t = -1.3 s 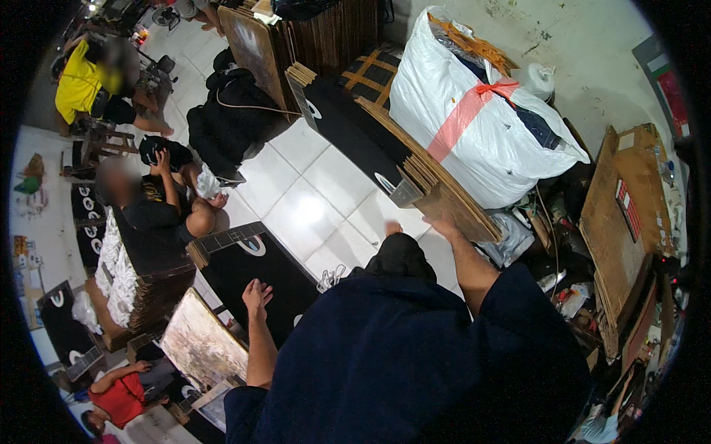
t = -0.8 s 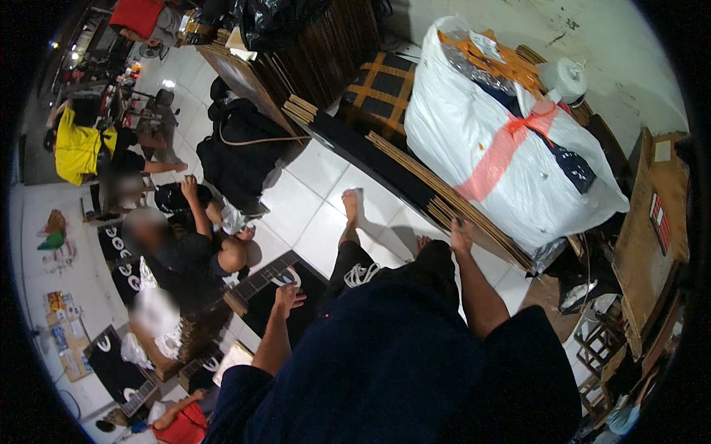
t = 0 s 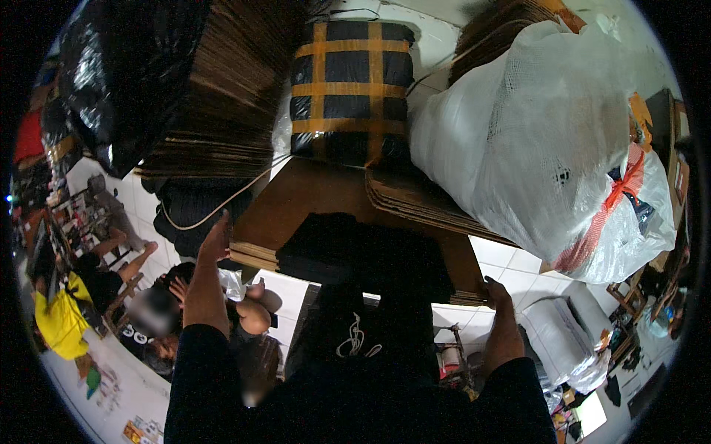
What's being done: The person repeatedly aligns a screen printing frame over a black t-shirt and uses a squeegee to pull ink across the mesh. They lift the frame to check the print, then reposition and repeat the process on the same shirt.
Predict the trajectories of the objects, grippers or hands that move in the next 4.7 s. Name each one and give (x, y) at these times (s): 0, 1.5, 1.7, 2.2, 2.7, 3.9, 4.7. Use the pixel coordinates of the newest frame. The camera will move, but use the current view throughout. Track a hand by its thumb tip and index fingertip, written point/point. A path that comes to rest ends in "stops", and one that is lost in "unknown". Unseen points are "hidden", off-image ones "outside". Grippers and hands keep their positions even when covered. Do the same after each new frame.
stack of wooden boards with black shirts: (358, 242) (454, 291) (473, 301) (489, 310) (499, 295) (464, 269) (398, 252)
left hand: (226, 211)/(242, 223) (393, 251)/(376, 241) (444, 243)/(430, 233) (522, 221)/(515, 213) (571, 227)/(569, 214) (548, 313)/(549, 309) (475, 330)/(484, 321)
right hand: (481, 275)/(475, 276) (506, 355)/(504, 354) (503, 372)/(501, 370) (491, 390)/(486, 390) (482, 380)/(478, 379) (368, 300)/(360, 295) (281, 244)/(284, 241)

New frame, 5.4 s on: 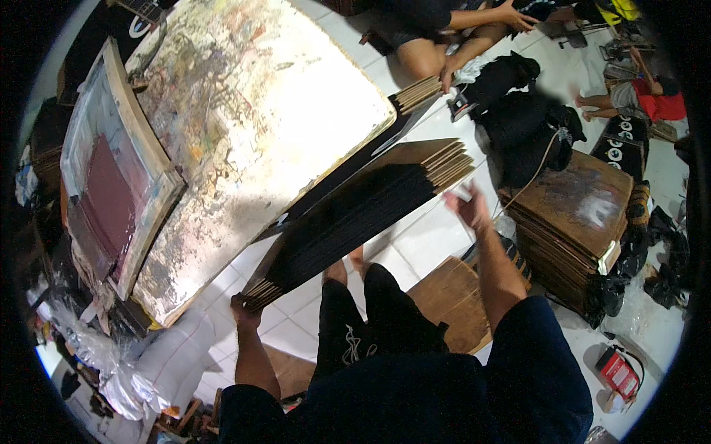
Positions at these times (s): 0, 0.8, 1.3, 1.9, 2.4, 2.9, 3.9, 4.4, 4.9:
stack of wooden boards with black shirts: (355, 220) (398, 134) stops
screen printing frame: (118, 175) (118, 175) (118, 175) (118, 175) (118, 175) (115, 166) (36, 241) (37, 244) (31, 244)
left hand: (237, 293)/(245, 292) (257, 289)/(258, 286) (289, 139)/(267, 142) (313, 149)/(263, 157) (314, 133)/(280, 143) (215, 203)/(217, 189) (224, 184)/(228, 188) (373, 157)/(373, 165) (439, 158)/(437, 161)
right hand: (474, 175)/(457, 178) (424, 232)/(423, 225) (494, 155)/(489, 155) (470, 59)/(463, 60) outside (144, 92)/(121, 99) unknown

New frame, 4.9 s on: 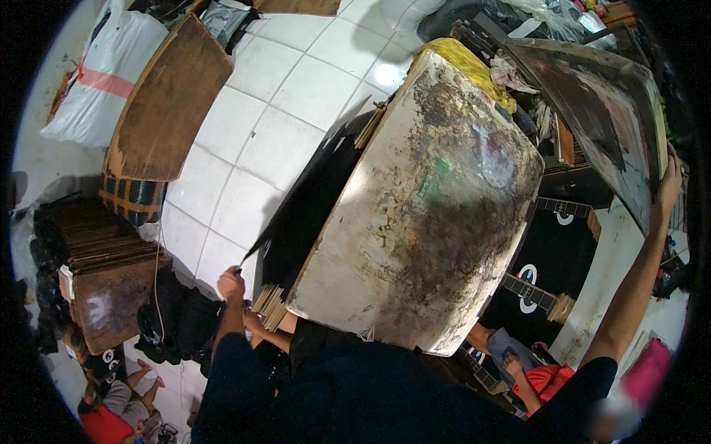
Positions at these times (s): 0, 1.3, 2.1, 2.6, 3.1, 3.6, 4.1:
screen printing frame: (600, 117) (588, 135) (597, 137) (598, 157) (595, 152) stops
board with black printed t-shirt: (306, 185) (425, 237) (415, 208) (412, 235) (420, 232) stops
left hand: (237, 273)/(236, 269) (469, 353)/(489, 343) (248, 261)/(258, 276) (272, 254)/(268, 260) (306, 266)/(275, 249) (306, 261)/(274, 247) (310, 260)/(277, 245)
right hand: (669, 155)/(667, 141) (640, 149)/(636, 137) (646, 157)/(643, 149) (644, 157)/(638, 149) (650, 151)/(645, 143) (659, 147)/(651, 140) (664, 139)/(656, 136)

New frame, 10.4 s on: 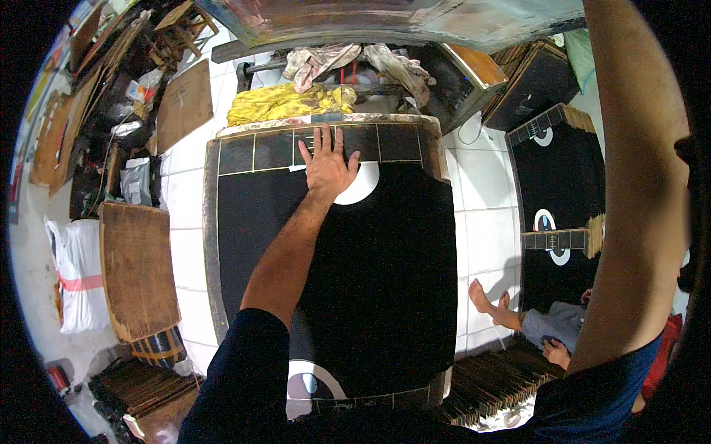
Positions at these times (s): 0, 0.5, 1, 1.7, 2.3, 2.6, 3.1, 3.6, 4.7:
screen printing frame: hidden (384, 2) (377, 212) (363, 202) (368, 205) (365, 207) (367, 211) (370, 216) (358, 207)
squeegee: hidden hidden (333, 104) (348, 110) (351, 186) (343, 127) (347, 224) (356, 202) (348, 212)
board with black printed t-shirt: (333, 266) (335, 265) (317, 323) stops
left hand: (355, 154)/(336, 129) (355, 147)/(335, 125) (230, 323)/(244, 286) (317, 313)/(266, 284) (309, 312)/(267, 285) (310, 312)/(267, 286) (308, 310)/(266, 284) (307, 310)/(253, 277) (310, 311)/(253, 290)

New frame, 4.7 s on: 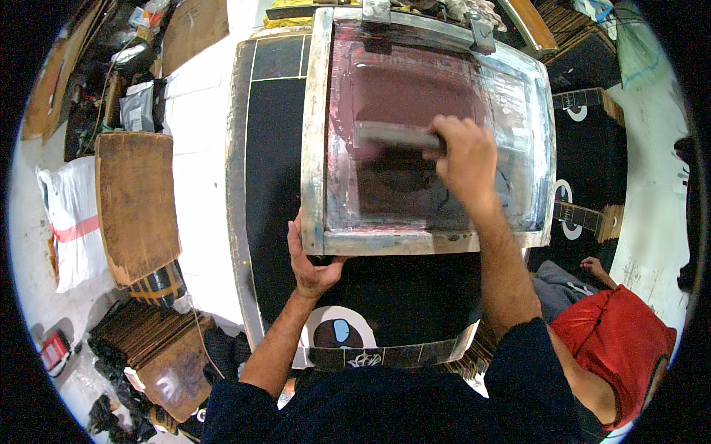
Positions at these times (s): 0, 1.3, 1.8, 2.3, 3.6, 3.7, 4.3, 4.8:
screen printing frame: (424, 135) (506, 163) (551, 16) outside outside outside outside (573, 7)
squeegee: (418, 139) (445, 13) hidden hidden hidden hidden hidden hidden
board with black printed t-shirt: hidden hidden (267, 230) (260, 235) (215, 416) (244, 433) (305, 219) (344, 216)
left hand: (349, 249)/(290, 224) (330, 210)/(219, 131) (267, 299)/(268, 296) (262, 318)/(258, 316) (223, 419)/(209, 427) (302, 438)/outside (242, 311)/(217, 312) (225, 315)/(239, 323)
right hand: (436, 145)/(437, 122) (527, 127)/(536, 111) unknown

